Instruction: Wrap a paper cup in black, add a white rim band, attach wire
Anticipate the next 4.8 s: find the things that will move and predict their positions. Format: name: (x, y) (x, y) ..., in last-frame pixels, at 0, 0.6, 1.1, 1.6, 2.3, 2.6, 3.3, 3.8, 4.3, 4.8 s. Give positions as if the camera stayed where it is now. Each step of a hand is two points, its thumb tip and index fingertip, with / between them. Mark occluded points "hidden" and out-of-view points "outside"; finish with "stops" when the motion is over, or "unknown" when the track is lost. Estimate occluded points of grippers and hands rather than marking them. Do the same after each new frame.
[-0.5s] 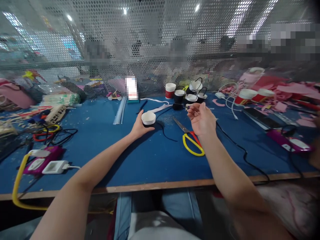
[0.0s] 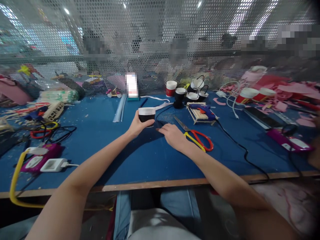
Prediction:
black-wrapped paper cup with white rim: (147, 115) (160, 131) (161, 131) (161, 131) (146, 115) (145, 115) (145, 114) (148, 116) (150, 118) (144, 114)
thin metal wire: hidden (168, 152) (168, 152) (168, 152) (168, 152) (168, 152) (168, 152) (161, 146) (161, 146) (177, 151)
left hand: (153, 121)/(146, 110) (165, 135)/(164, 127) (165, 135)/(165, 127) (165, 136)/(164, 125) (151, 122)/(141, 108) (149, 122)/(140, 110) (151, 121)/(140, 105) (154, 124)/(144, 107) (154, 126)/(147, 108) (150, 120)/(138, 104)
right hand: (164, 131)/(156, 129) (167, 122)/(167, 127) (166, 122)/(166, 128) (170, 119)/(166, 125) (166, 136)/(165, 137) (169, 143)/(164, 143) (161, 125)/(161, 120) (155, 119)/(155, 124) (158, 111)/(158, 115) (183, 101)/(183, 114)

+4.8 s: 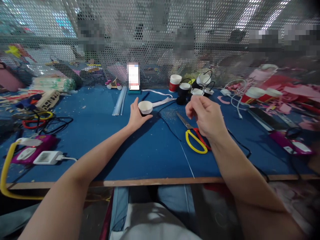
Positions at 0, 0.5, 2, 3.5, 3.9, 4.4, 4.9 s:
thin metal wire: (185, 152) (191, 153) (164, 144) (156, 127) (156, 125) (161, 121) (162, 118)
left hand: (151, 116)/(139, 97) (185, 137)/(184, 123) (153, 113)/(150, 113) (164, 108)/(159, 113) (167, 111)/(162, 116) (167, 110)/(173, 108) (172, 112)/(175, 115)
right hand: (193, 96)/(190, 111) (183, 87)/(179, 103) (194, 98)/(191, 108) (187, 107)/(173, 111) (181, 110)/(177, 120) (177, 113)/(175, 119) (179, 112)/(179, 118)

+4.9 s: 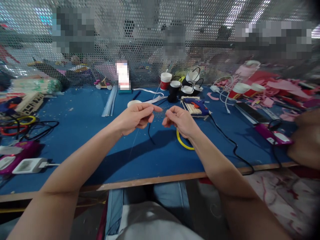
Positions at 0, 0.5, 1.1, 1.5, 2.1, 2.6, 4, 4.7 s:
thin metal wire: (145, 117) (154, 123) (150, 115) (163, 117) (145, 96) (164, 116) (162, 112) (156, 130)
left hand: (158, 110)/(162, 113) (166, 128)/(165, 122) (154, 112)/(152, 115) (161, 126)/(159, 127) (153, 111)/(151, 108) (168, 132)/(171, 125) (162, 119)/(162, 118) (161, 117)/(162, 117)
right hand: (167, 110)/(167, 116) (163, 114)/(164, 135) (160, 132)/(149, 130) (141, 157)/(146, 136) (160, 136)/(153, 132) (194, 103)/(178, 140) (156, 125)/(158, 128) (165, 111)/(158, 121)

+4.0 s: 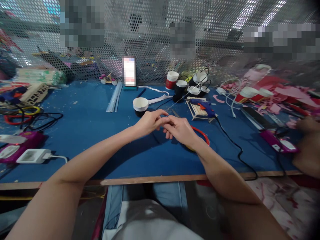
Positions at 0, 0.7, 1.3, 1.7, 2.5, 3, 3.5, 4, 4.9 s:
thin metal wire: (169, 111) (161, 129) (157, 137) (157, 137) (159, 130) (160, 126) (177, 123) (183, 105) (171, 132)
black cord: (155, 137) (155, 137) (155, 137) (155, 137) (155, 137) (155, 137) (155, 124) (159, 123) (159, 131)
left hand: (169, 119)/(168, 117) (168, 116)/(169, 116) (154, 104)/(151, 110) (183, 107)/(175, 116) (200, 155)/(205, 141) (165, 123)/(162, 124) (155, 122)/(157, 118) (162, 121)/(161, 117) (169, 118)/(170, 124)
right hand: (163, 124)/(164, 127) (174, 110)/(165, 120) unknown

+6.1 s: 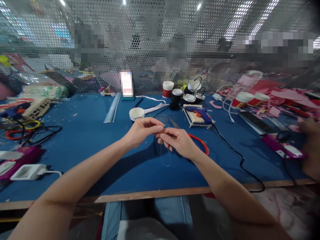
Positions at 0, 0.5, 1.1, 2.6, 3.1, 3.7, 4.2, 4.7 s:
thin metal wire: (165, 151) (163, 149) (163, 151) (152, 128) (151, 127) (152, 126) (165, 121) (163, 124)
left hand: (163, 128)/(162, 127) (163, 126)/(163, 124) (162, 126)/(162, 126) (147, 106)/(143, 109) (145, 104)/(140, 107) (144, 104)/(141, 107) (156, 145)/(160, 137) (160, 137)/(165, 136)
right hand: (161, 135)/(158, 139) (160, 135)/(159, 141) (159, 135)/(158, 140) (156, 142)/(155, 144) (156, 142)/(154, 144) (157, 141)/(155, 143) (165, 130)/(163, 132) (161, 140)/(161, 143)

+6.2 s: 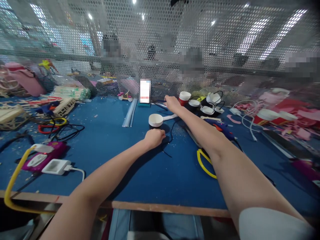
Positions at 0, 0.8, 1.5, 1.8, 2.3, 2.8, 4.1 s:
blue-handled pliers: (162, 105) (205, 126) (199, 132) (202, 136) (194, 143) (188, 143) (187, 144)
left hand: (164, 136)/(163, 137) (165, 131)/(164, 134) (177, 142)/(172, 144) (183, 149)/(177, 151) (179, 141)/(182, 142) (178, 142)/(180, 140) (179, 143)/(180, 144)
right hand: (164, 103)/(165, 100) (207, 128)/(200, 131) (200, 134)/(190, 133) (197, 139)/(183, 133) (187, 151)/(186, 135) (184, 151)/(183, 135) (183, 152)/(184, 137)

